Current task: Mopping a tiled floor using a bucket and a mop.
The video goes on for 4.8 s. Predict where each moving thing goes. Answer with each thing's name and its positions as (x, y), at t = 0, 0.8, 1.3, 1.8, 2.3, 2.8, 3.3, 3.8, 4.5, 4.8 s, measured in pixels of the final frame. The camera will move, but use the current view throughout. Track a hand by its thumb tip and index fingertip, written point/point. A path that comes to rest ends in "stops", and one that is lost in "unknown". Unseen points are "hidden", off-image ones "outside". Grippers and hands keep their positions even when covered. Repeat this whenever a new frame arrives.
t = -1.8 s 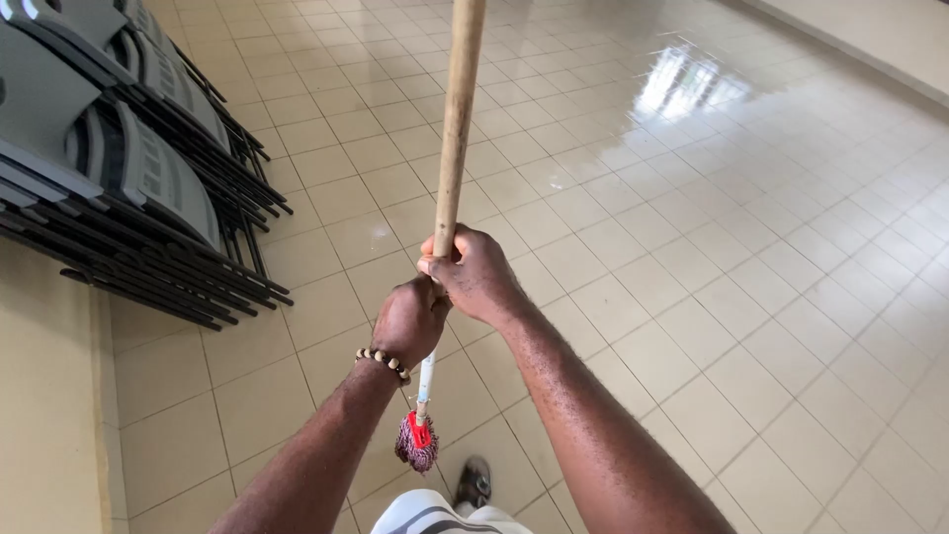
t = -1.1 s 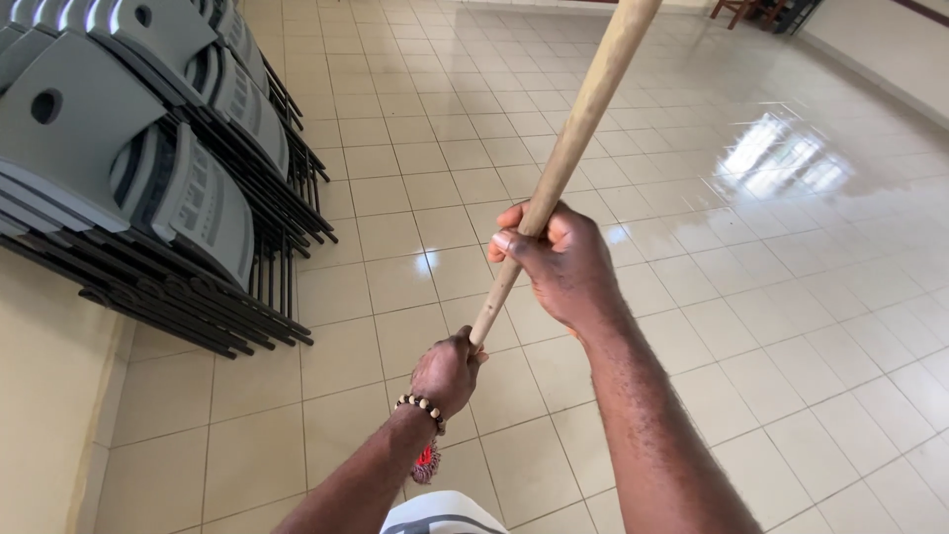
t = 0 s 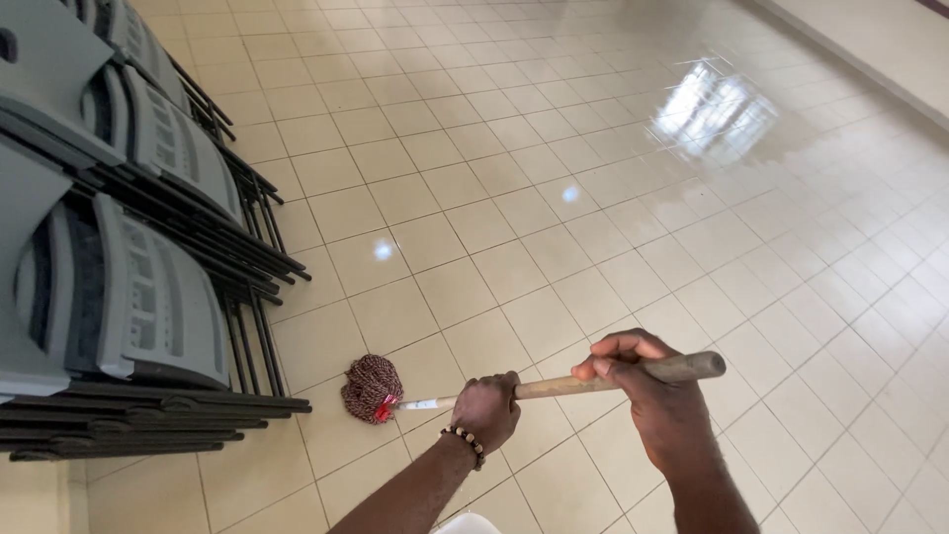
string mop with wooden handle: (448, 402) (404, 347) (355, 314) (351, 382) (337, 379) (320, 357) (320, 506) outside outside outside
left hand: (510, 401)/(510, 399) (449, 366)/(453, 368) (395, 349)/(397, 347) (428, 366)/(423, 379) (422, 352)/(412, 373) (379, 373)/(369, 383) (415, 469)/(403, 485) outside outside outside
right hand: (606, 363)/(597, 350) (487, 371)/(486, 378) (411, 364)/(403, 364) (446, 324)/(440, 339) (426, 340)/(427, 350) (375, 421)/(372, 421) outside outside outside outside

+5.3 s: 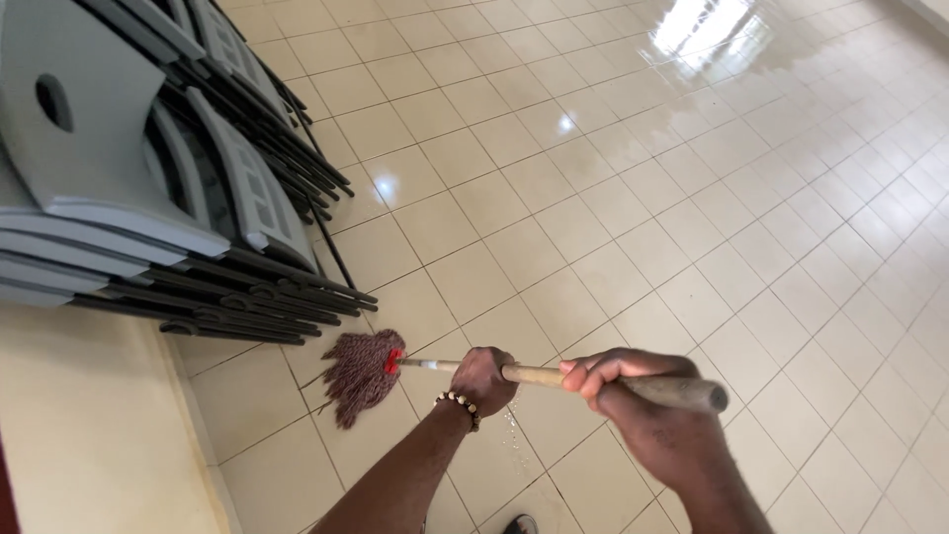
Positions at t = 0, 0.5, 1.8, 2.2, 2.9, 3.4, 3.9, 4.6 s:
string mop with wooden handle: (449, 366) (544, 305) (588, 165) (596, 144) (744, 205) (686, 154) (609, 109) (744, 152)
left hand: (516, 372)/(512, 378) (561, 339)/(546, 343) (596, 210)/(591, 212) (604, 190)/(586, 197) (751, 232)/(749, 240) (692, 196)/(692, 198) (614, 154)/(599, 158) (771, 169)/(759, 187)
right hand: (599, 385)/(596, 400) (618, 387)/(628, 378) (688, 191)/(693, 172) (694, 152)/(691, 144) (896, 174)/(900, 161) (813, 158)/(816, 157) (701, 129)/(696, 117) (874, 131)/(885, 129)

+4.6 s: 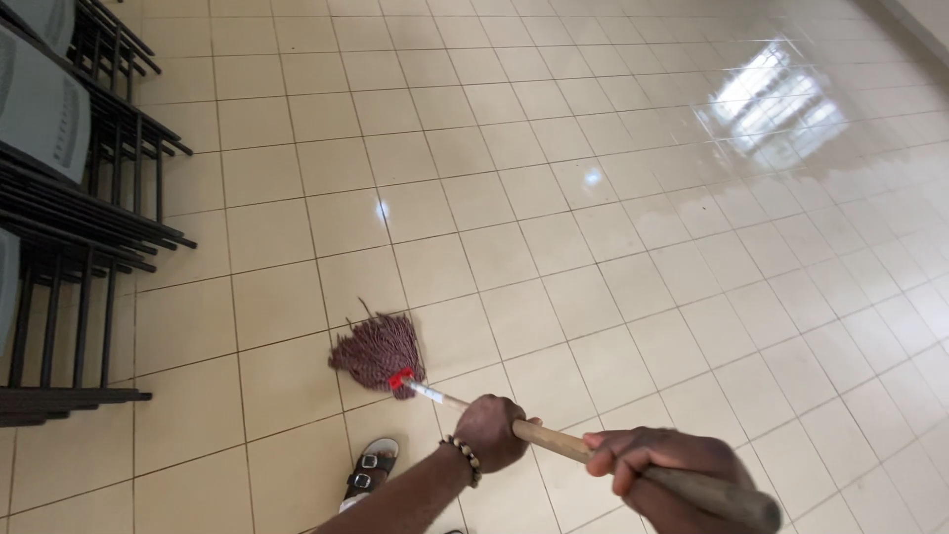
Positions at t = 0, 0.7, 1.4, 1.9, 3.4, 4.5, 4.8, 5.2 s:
string mop with wooden handle: (455, 405) (465, 355) (453, 264) (569, 378) (547, 276) (637, 306) (610, 240) (614, 249)
left hand: (539, 422)/(516, 444) (518, 386)/(510, 394) (490, 306)/(471, 308) (626, 393)/(610, 410) (586, 317)/(556, 321) (659, 346)/(655, 348) (624, 279)/(606, 283) (630, 299)/(608, 292)
right hand: (621, 472)/(628, 485) (586, 429)/(594, 448) (535, 340)/(527, 332) (726, 432)/(744, 445) (659, 347)/(663, 351) (760, 373)/(781, 389) (710, 302)/(712, 303) (713, 316)/(722, 315)

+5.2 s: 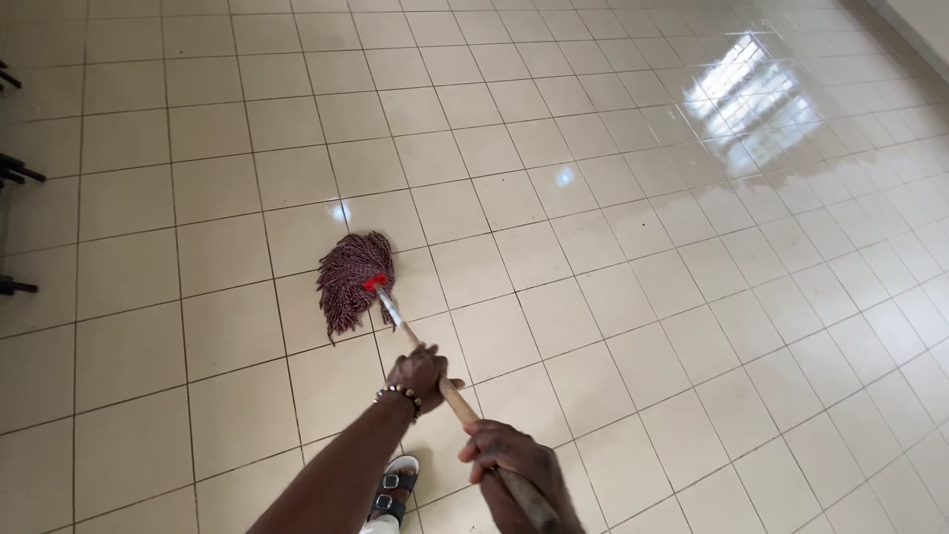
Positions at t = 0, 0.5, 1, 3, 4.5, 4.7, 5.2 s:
string mop with wooden handle: (412, 338) (533, 490) (553, 480) (644, 420) (733, 392) (749, 407) (699, 307)
left hand: (461, 386)/(439, 374) (612, 509)/(579, 526) (607, 509)/(596, 515) (689, 471)/(679, 473) (792, 421)/(775, 434) (820, 434)/(791, 446) (727, 336)/(715, 344)
right hand: (481, 464)/(486, 467) outside outside (755, 523)/(758, 518) (908, 480)/(887, 463) (927, 496)/(901, 475) (815, 385)/(817, 390)

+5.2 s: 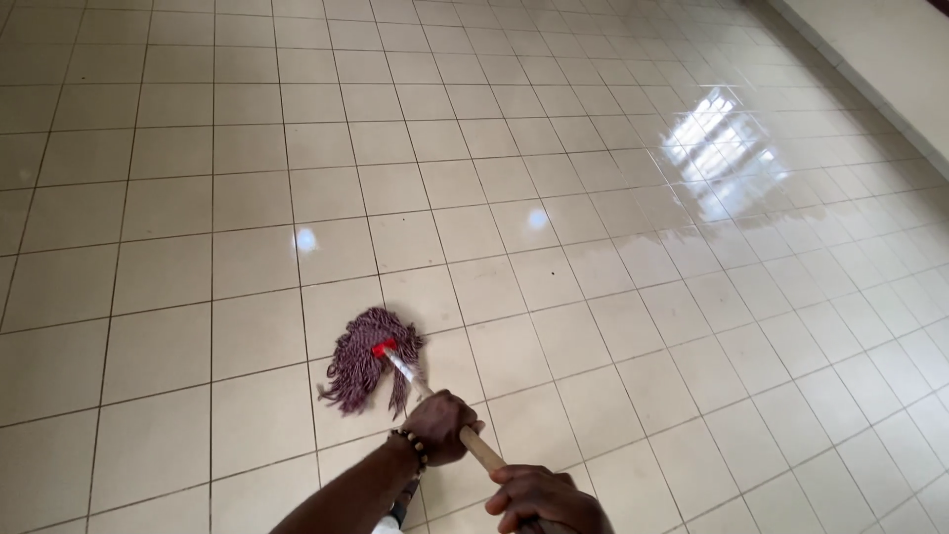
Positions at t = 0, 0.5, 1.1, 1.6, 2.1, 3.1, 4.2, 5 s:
string mop with wooden handle: (424, 392) (422, 295) (513, 414) (568, 487) (582, 390) (591, 328) (647, 314) (695, 336)
left hand: (478, 427)/(466, 436) (454, 348)/(436, 339) (580, 460)/(553, 467) outside (627, 421)/(617, 425) (616, 368)/(590, 370) (656, 356)/(639, 358) (719, 386)/(684, 380)
right hand: (503, 514)/(511, 519) (467, 385)/(470, 388) outside/(647, 529) unknown

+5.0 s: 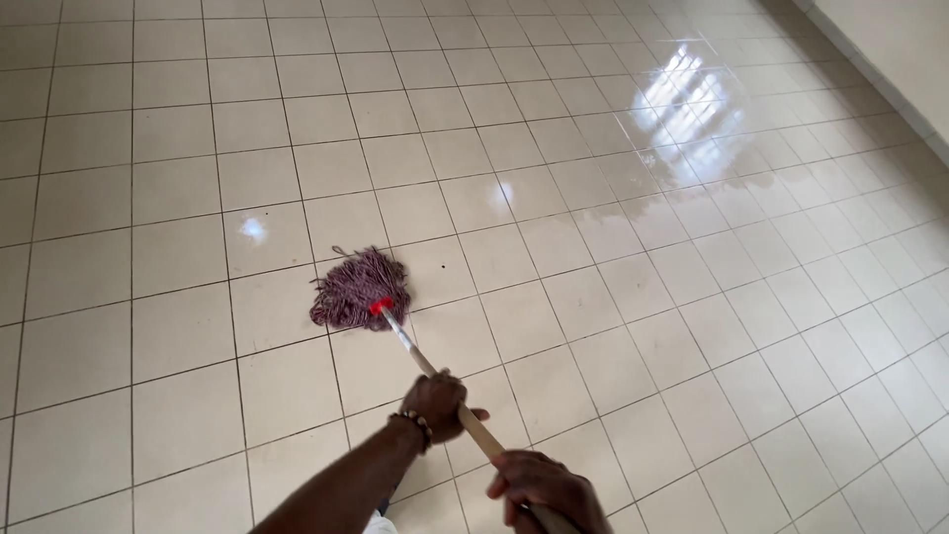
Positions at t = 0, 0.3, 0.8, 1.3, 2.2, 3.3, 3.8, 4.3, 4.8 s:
string mop with wooden handle: (424, 365) (509, 441) (515, 400) (496, 277) (639, 398) (581, 248) (646, 321) (714, 386) (678, 274)
left hand: (483, 417)/(452, 408) (579, 483)/(550, 492) (571, 434)/(556, 446) (519, 326)/(504, 320) (710, 433)/(685, 444) (591, 292)/(573, 293) (684, 366)/(657, 368) (790, 419)/(770, 431) (682, 314)/(670, 320)
right hand: (511, 498)/(519, 500) outside (626, 520)/(631, 524) (574, 365)/(578, 350) (802, 489)/(781, 473) (674, 320)/(682, 322) (777, 412)/(772, 411) (846, 486)/(851, 485) (799, 347)/(808, 346)

